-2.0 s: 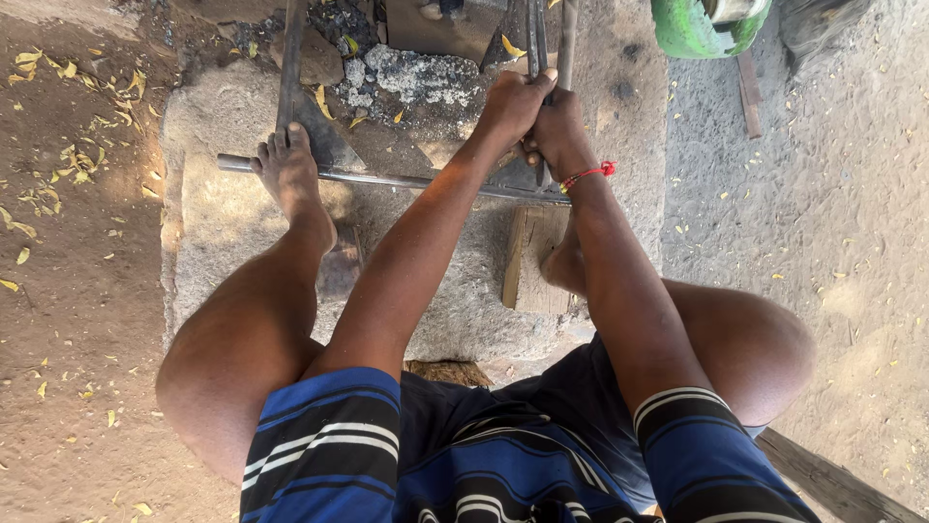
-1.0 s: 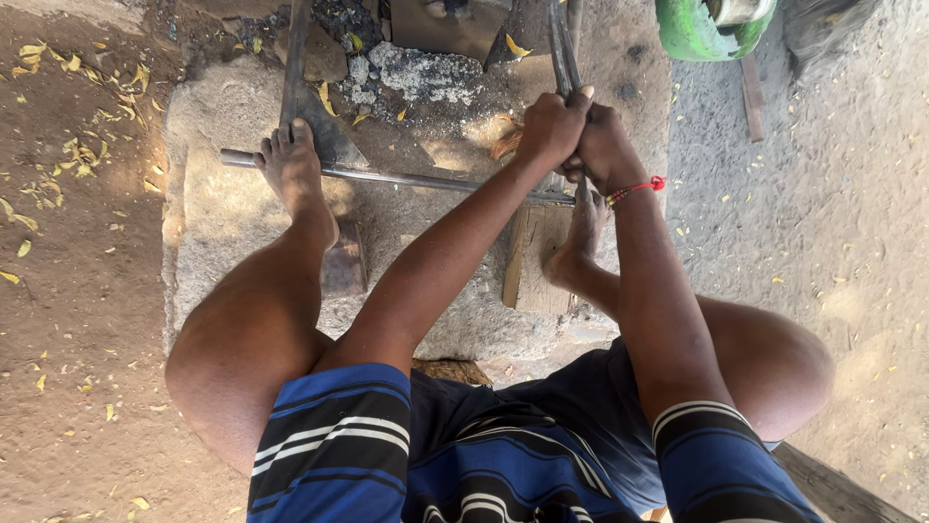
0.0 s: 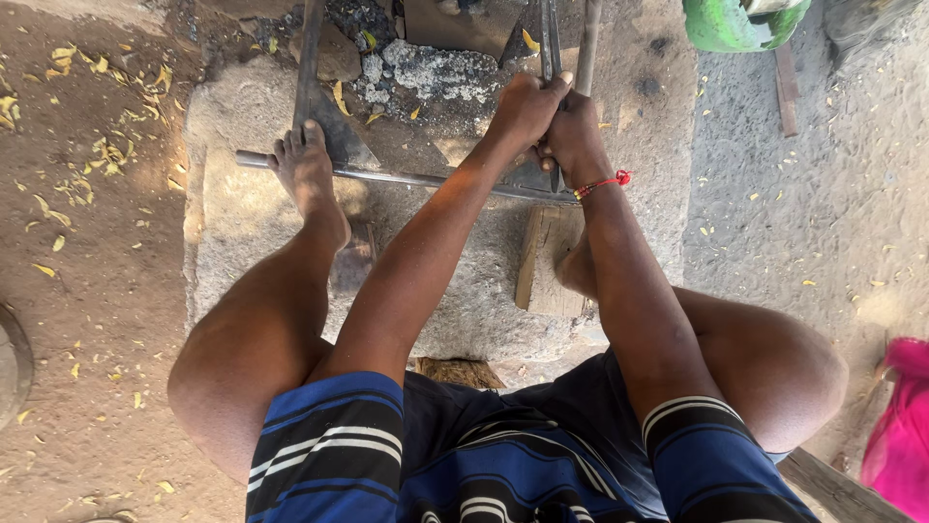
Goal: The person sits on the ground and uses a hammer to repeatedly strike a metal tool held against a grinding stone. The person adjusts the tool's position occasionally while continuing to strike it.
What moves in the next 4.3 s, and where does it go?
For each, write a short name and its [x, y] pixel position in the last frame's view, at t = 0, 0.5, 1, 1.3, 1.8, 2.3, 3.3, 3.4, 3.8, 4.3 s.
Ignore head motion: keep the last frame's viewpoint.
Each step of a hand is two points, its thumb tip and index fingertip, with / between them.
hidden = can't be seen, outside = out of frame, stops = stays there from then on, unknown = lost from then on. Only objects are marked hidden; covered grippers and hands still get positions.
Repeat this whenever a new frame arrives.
long metal tongs: [550, 55] [539, 42] [547, 29] [558, 25] [570, 41] [589, 59] [546, 40] [541, 36] stops
left hand: [564, 74]/[559, 114] [552, 66]/[544, 97] [558, 50]/[547, 83] [562, 46]/[548, 78] [578, 67]/[567, 94] [597, 92]/[580, 123] [548, 69]/[536, 91] [551, 59]/[532, 81] [545, 58]/[522, 80] [551, 68]/[534, 101]
right hand: [547, 103]/[537, 108] [529, 95]/[524, 100] [536, 75]/[530, 79] [538, 72]/[529, 70] [546, 91]/[543, 98] [571, 118]/[563, 130] [518, 83]/[514, 96] [514, 78]/[508, 96] [513, 79]/[507, 90] [523, 94]/[516, 105]

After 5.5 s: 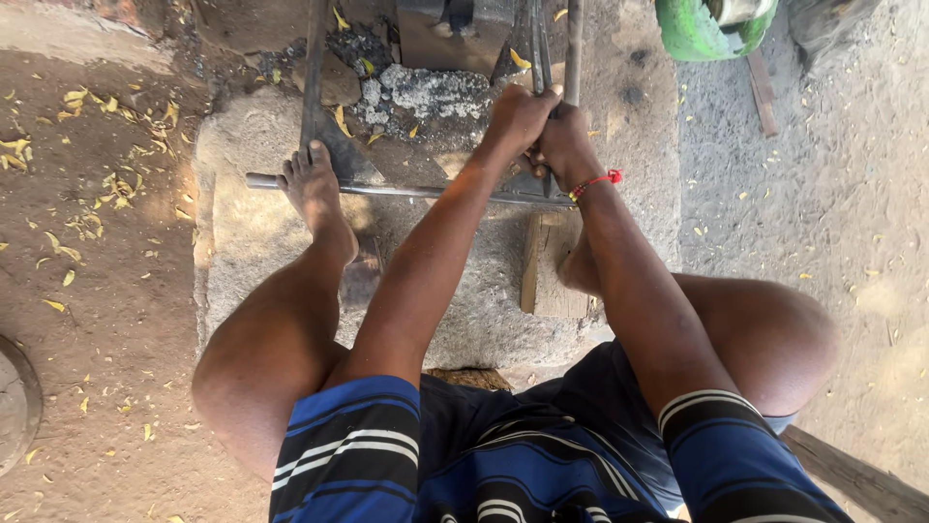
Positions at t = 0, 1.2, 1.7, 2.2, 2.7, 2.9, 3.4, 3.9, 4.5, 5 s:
long metal tongs: [541, 61] [427, 43] [472, 29] [494, 30] [470, 28] [466, 29] [455, 32] [424, 45] [396, 60] [388, 79]
left hand: [556, 86]/[546, 123] [474, 55]/[473, 76] [489, 31]/[482, 59] [511, 56]/[502, 54] [483, 40]/[491, 62] [479, 39]/[488, 64] [468, 46]/[479, 71] [439, 62]/[437, 97] [403, 85]/[403, 115] [392, 107]/[387, 138]
right hand: [533, 115]/[529, 123] [457, 146]/[463, 135] [486, 105]/[482, 116] [504, 85]/[506, 101] [491, 106]/[495, 119] [488, 115]/[487, 124] [472, 124]/[474, 135] [436, 138]/[433, 147] [388, 154]/[390, 144] [378, 167]/[384, 159]

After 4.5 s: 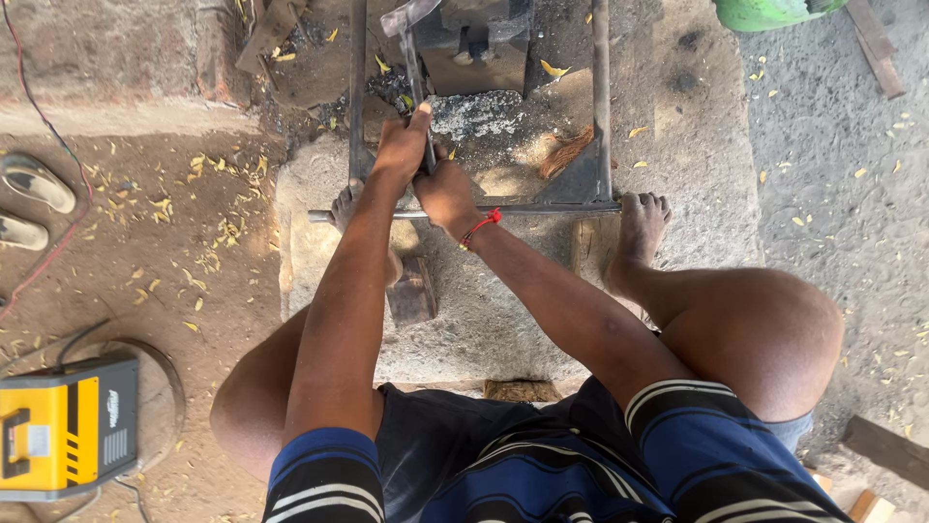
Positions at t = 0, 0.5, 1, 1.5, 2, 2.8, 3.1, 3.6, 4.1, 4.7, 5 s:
long metal tongs: [417, 87] [410, 107] [421, 112] [438, 90] [442, 80] [445, 73] [450, 71] [455, 60] [449, 70] [445, 89] [447, 98]
curved metal blade: [411, 13] [423, 26] [432, 35] hidden hidden hidden hidden hidden hidden hidden hidden
left hand: [425, 109]/[429, 136] [418, 130]/[417, 159] [423, 141]/[426, 165] [443, 114]/[446, 138] [448, 99]/[455, 122] [452, 87]/[455, 113] [458, 79]/[464, 108] [464, 68]/[467, 95] [457, 83]/[460, 112] [451, 104]/[453, 132] [448, 122]/[451, 149]
right hand: [419, 174]/[422, 164] [408, 188]/[415, 179] [411, 199]/[415, 199] [426, 172]/[435, 161] [430, 162]/[432, 171] [442, 155]/[445, 151] [446, 150]/[444, 159] [453, 137]/[453, 139] [444, 151]/[446, 136] [427, 165]/[436, 161] [424, 177]/[436, 169]

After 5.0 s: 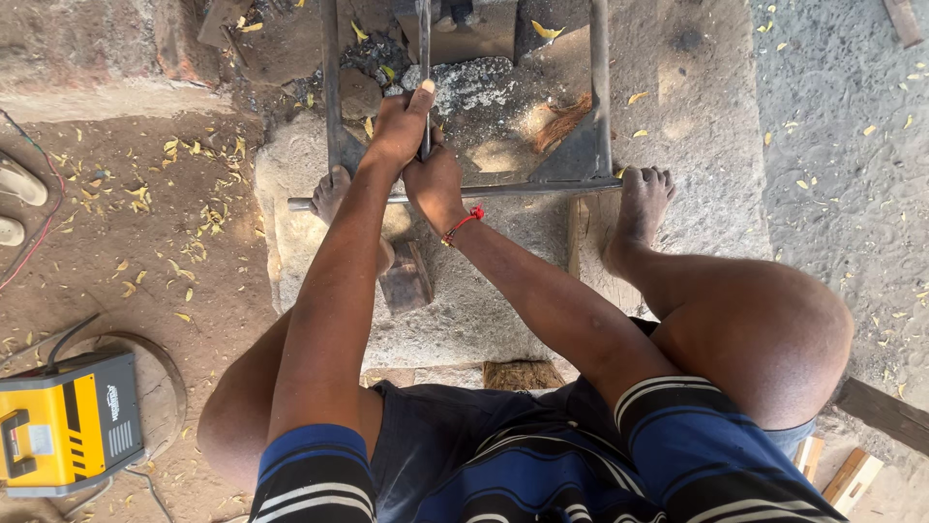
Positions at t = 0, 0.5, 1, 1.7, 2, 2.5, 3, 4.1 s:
long metal tongs: [425, 61] [414, 63] [436, 35] [476, 16] [441, 75] [522, 51] [566, 17] [581, 38]
left hand: [428, 88]/[435, 118] [417, 91]/[423, 118] [431, 40]/[449, 66] [432, 72]/[450, 80] [477, 89]/[497, 94] [581, 15]/[582, 59] outside/[644, 21] outside/[627, 25]
right hand: [406, 151]/[420, 142] [399, 156]/[408, 140] [450, 118]/[447, 127] [485, 69]/[496, 78] [477, 160]/[480, 152] [540, 155]/[538, 171] [592, 120]/[575, 155] [599, 111]/[587, 150]

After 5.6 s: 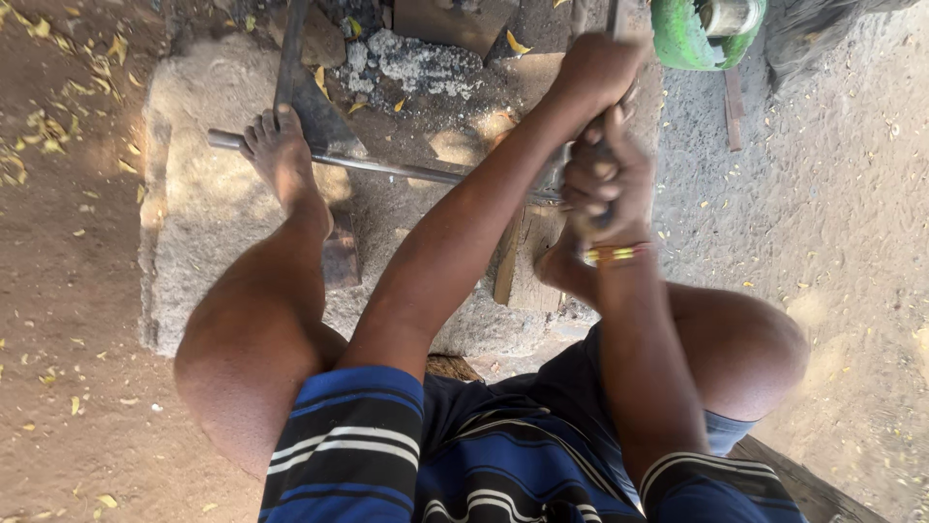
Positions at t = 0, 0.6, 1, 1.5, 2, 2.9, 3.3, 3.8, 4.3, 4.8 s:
long metal tongs: [613, 51] [581, 69] [583, 72] [604, 79] [620, 53] [619, 88] [602, 53] [568, 65] [574, 70] [593, 85]
left hand: [644, 48]/[629, 78] [580, 104]/[564, 112] [588, 108]/[571, 119] [621, 106]/[601, 131] [665, 7]/[647, 43] [653, 4]/[637, 42] [634, 50]/[621, 75] [565, 102]/[549, 100] [574, 107]/[556, 114] [600, 116]/[589, 133]
right hand: [621, 115]/[596, 138] [577, 141]/[555, 168] [585, 146]/[563, 174] [612, 150]/[588, 180] [631, 106]/[608, 140] [621, 91]/[603, 130] [614, 109]/[583, 137] [568, 139]/[536, 156] [574, 139]/[542, 155] [597, 147]/[572, 183]

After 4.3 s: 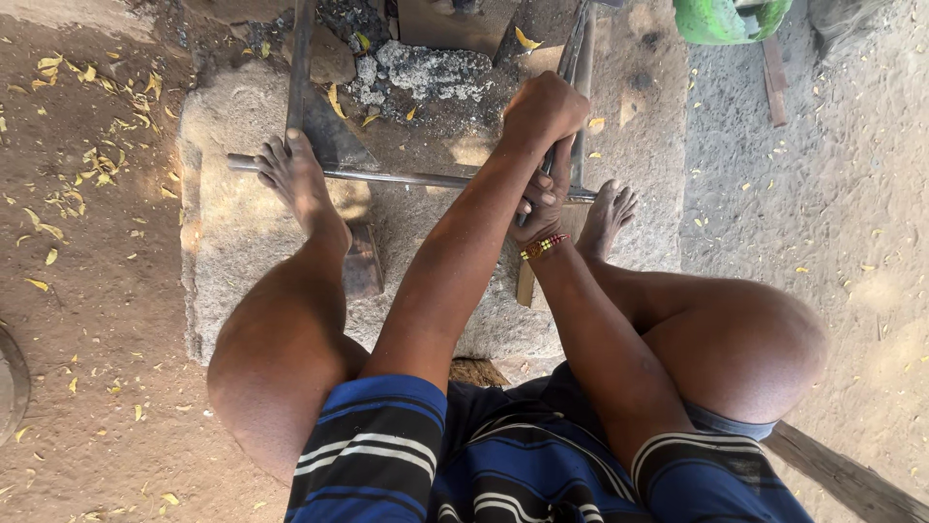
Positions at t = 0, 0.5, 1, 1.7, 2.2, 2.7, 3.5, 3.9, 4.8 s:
long metal tongs: [569, 65] [589, 80] [615, 88] [610, 94] [608, 96] [595, 60] [550, 43] [549, 47] [597, 60]
left hand: [574, 103]/[557, 111] [602, 109]/[592, 127] outside/[652, 33] [653, 1]/[650, 34] outside/[648, 30] [618, 76]/[604, 96] [544, 86]/[529, 79] [549, 88]/[532, 80] [620, 85]/[613, 85]
right hand: [574, 136]/[541, 155] [595, 143]/[570, 182] [622, 94]/[602, 134] [619, 92]/[598, 134] [613, 88]/[593, 128] [589, 136]/[568, 161] [500, 139]/[486, 136] [502, 143]/[489, 138] [560, 169]/[568, 177]

